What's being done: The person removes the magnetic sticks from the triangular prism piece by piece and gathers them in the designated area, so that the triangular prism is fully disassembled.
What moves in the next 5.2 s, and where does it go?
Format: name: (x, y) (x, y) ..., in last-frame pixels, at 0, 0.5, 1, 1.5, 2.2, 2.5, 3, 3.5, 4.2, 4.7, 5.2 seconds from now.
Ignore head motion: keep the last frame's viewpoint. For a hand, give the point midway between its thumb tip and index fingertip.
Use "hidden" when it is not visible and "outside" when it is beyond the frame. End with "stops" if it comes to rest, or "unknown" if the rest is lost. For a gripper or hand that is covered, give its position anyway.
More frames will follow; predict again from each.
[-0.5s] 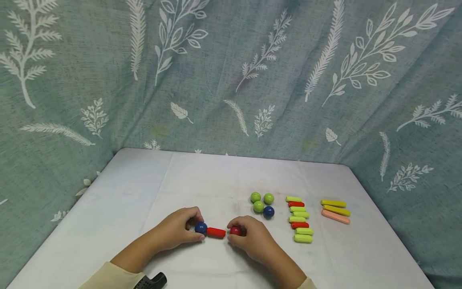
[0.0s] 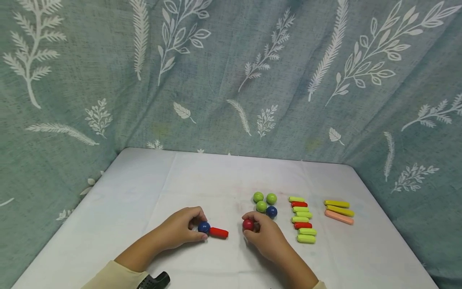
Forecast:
red magnetic ball: (248, 225) (261, 223) stops
short red magnetic stick: (219, 233) (219, 233) (219, 233) (219, 233) (220, 234) (220, 235) (220, 234) (221, 236) (220, 239) (221, 241) (226, 242)
right hand: (234, 225) (248, 222) (250, 220) (252, 219) (249, 219) (239, 224) (220, 239) (216, 239) (214, 239) (215, 242) (220, 242)

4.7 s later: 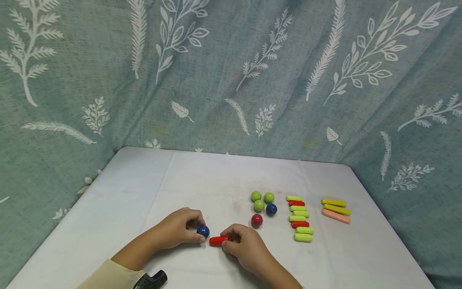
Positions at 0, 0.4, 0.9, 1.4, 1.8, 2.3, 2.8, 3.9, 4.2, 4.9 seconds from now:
short red magnetic stick: (219, 240) (223, 241) (240, 236) (268, 232) (280, 233) (294, 235) (299, 235) (305, 242) stops
right hand: (213, 241) (218, 241) (235, 237) (263, 232) (275, 233) (287, 234) (293, 235) (300, 242) (300, 242) (271, 232)

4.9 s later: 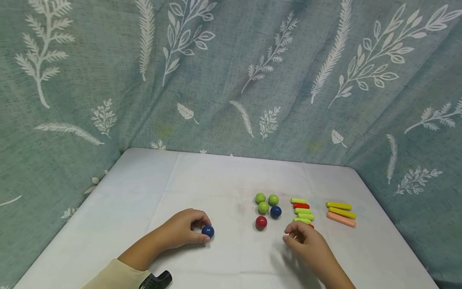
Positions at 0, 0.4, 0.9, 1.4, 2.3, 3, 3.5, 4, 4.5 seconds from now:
blue magnetic ball: (208, 232) (208, 232) (206, 232) (208, 234) (219, 229) (254, 219) (275, 214) (278, 219) (275, 224)
left hand: (202, 232) (202, 232) (195, 227) stops
right hand: (275, 234) (232, 237) (203, 227) (198, 234) (209, 229) (244, 218) (265, 213) (268, 218) (264, 222)

